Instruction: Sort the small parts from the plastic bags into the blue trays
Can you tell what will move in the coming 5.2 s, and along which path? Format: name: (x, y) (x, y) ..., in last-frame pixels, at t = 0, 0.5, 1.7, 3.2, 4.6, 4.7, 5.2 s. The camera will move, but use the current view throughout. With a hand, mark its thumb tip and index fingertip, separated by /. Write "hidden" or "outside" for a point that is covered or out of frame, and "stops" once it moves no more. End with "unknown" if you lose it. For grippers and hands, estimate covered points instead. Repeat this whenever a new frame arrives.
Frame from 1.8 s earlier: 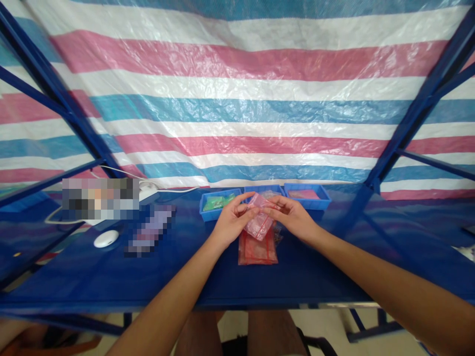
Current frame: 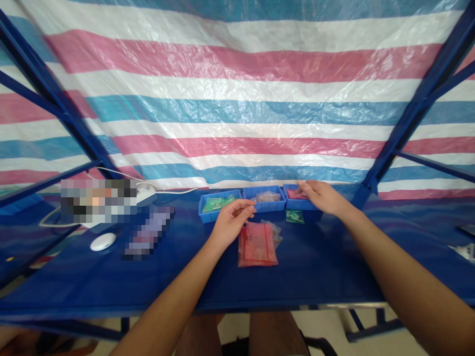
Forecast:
red plastic parts bag: (258, 244) (258, 244) (256, 246) (256, 207) (265, 204) (264, 202) (260, 211)
left hand: (255, 207)/(255, 204) (255, 209)/(255, 206) (252, 208)/(254, 205) (260, 214)/(253, 191) (262, 215)/(260, 202) (268, 223)/(267, 206) (257, 208)/(259, 205)
right hand: (299, 184)/(297, 195) (291, 195)/(296, 206) (258, 265)/(246, 232) (267, 213)/(267, 197) (272, 203)/(274, 205) (269, 208)/(274, 207) (269, 208)/(271, 195)

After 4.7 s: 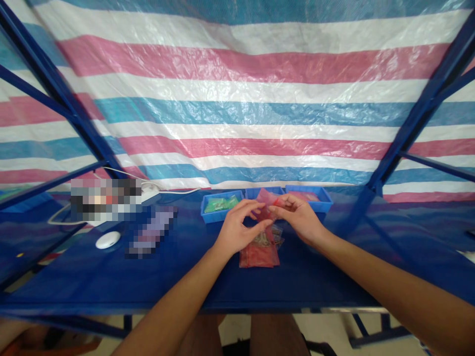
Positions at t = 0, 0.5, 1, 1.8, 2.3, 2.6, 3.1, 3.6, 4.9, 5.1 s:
red plastic parts bag: (266, 203) (262, 212) (270, 204) (267, 209) (261, 203) (262, 212) (267, 216) (308, 178) (304, 195) (304, 195)
left hand: (270, 224)/(269, 207) (259, 209)/(261, 206) (267, 217)/(267, 206) (257, 209)/(258, 204) (262, 213)/(266, 212) (259, 210)/(261, 206) (265, 216)/(266, 214) (252, 204)/(249, 194) (252, 206)/(254, 200) (253, 206)/(254, 200)
right hand: (272, 209)/(276, 208) (271, 209)/(273, 196) (274, 207)/(277, 208) (276, 206)/(279, 206) (274, 208)/(266, 207) (280, 198)/(280, 192) (270, 215)/(266, 201) (312, 180)/(308, 177) (282, 219)/(291, 217) (279, 226)/(289, 225)

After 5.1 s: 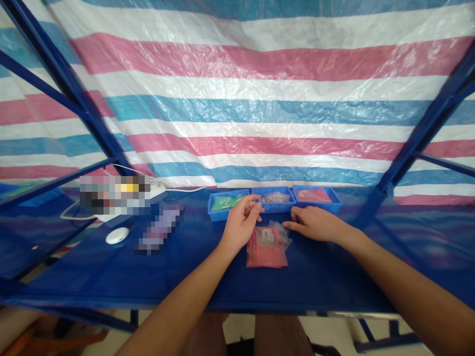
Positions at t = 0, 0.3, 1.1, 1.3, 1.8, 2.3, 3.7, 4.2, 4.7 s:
small green parts bag: hidden (297, 225) (294, 222) (288, 211) (276, 218) (274, 215) (278, 210) stops
left hand: (261, 205)/(262, 198) (261, 205)/(262, 199) (262, 207)/(264, 202) (276, 218)/(274, 202) (275, 218)/(269, 212) (275, 218)/(266, 206) (274, 219)/(270, 205) (275, 220)/(271, 205) (279, 228)/(277, 202)
right hand: (286, 225)/(297, 225) (290, 215)/(299, 217) (299, 226)/(293, 221) (292, 215)/(286, 208) (278, 223)/(277, 216) (275, 216)/(278, 210) (275, 217)/(275, 207) (276, 218)/(276, 208) (280, 210)/(279, 197)

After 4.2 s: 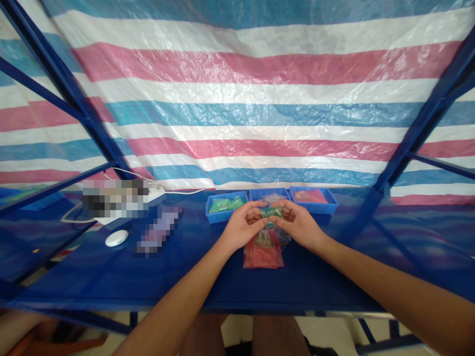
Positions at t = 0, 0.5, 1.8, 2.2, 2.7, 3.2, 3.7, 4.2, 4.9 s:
small green parts bag: (271, 213) (273, 210) (272, 212) (265, 211) (267, 213) (264, 212) (268, 215) (270, 217) (282, 192)
left hand: (271, 222)/(267, 207) (275, 230)/(272, 204) (269, 225)/(276, 210) (267, 216)/(268, 212) (269, 218)/(269, 218) (270, 219)/(265, 205) (271, 220)/(268, 204) (262, 219)/(272, 214) (260, 210)/(258, 199)
right hand: (271, 220)/(272, 209) (275, 211)/(275, 199) (276, 214)/(274, 204) (277, 210)/(272, 213) (273, 216)/(274, 212) (272, 216)/(273, 211) (273, 214)/(277, 216) (276, 209)/(275, 209) (286, 197)/(290, 211)

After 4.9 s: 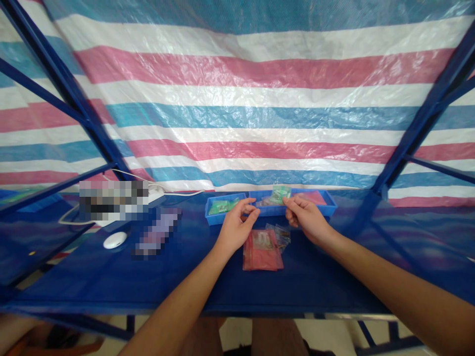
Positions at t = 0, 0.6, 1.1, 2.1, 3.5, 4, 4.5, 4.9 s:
small green parts bag: (281, 194) (265, 208) (235, 207) (224, 206) stops
red plastic bag of metal parts: (263, 249) (263, 249) (263, 249) (262, 241) (266, 224) (262, 225) (263, 225) (266, 231)
left hand: (259, 212)/(257, 201) (261, 212)/(263, 208) (241, 207)/(239, 202) (250, 212)/(257, 209) (263, 221)/(268, 209) (260, 216)/(269, 210) (260, 213)/(267, 211) (265, 215)/(270, 221)
right hand: (285, 199)/(289, 213) (270, 217)/(273, 225) (269, 223)/(268, 227) (267, 248)/(260, 228) (270, 221)/(268, 206) (270, 223)/(276, 227) (274, 224)/(272, 227) (275, 217)/(273, 225)

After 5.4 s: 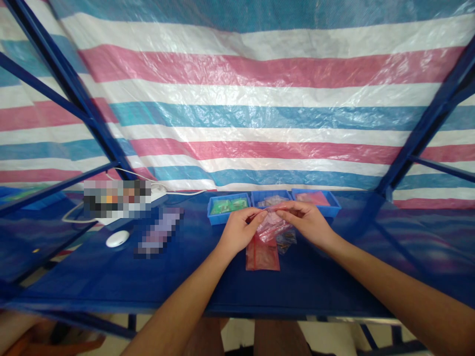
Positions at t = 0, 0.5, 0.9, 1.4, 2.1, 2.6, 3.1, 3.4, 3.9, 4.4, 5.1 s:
red plastic bag of metal parts: (272, 225) (271, 218) (268, 224) (263, 220) (269, 220) (268, 218) (278, 211) (271, 212) (274, 228) (320, 178) (337, 181)
left hand: (266, 214)/(269, 216) (265, 211)/(266, 211) (268, 215)/(268, 212) (270, 217)/(263, 204) (268, 217)/(263, 209) (266, 213)/(260, 204) (277, 227)/(276, 212) (269, 216)/(272, 217) (272, 220)/(275, 225) (264, 211)/(264, 203) (263, 210)/(266, 205)
right hand: (279, 214)/(276, 212) (279, 215)/(282, 202) (281, 213)/(280, 207) (277, 218)/(276, 215) (277, 216)/(278, 217) (278, 214)/(278, 217) (280, 214)/(281, 213) (282, 210)/(274, 212) (276, 222)/(272, 215) (323, 177)/(324, 176) (350, 175)/(339, 177)

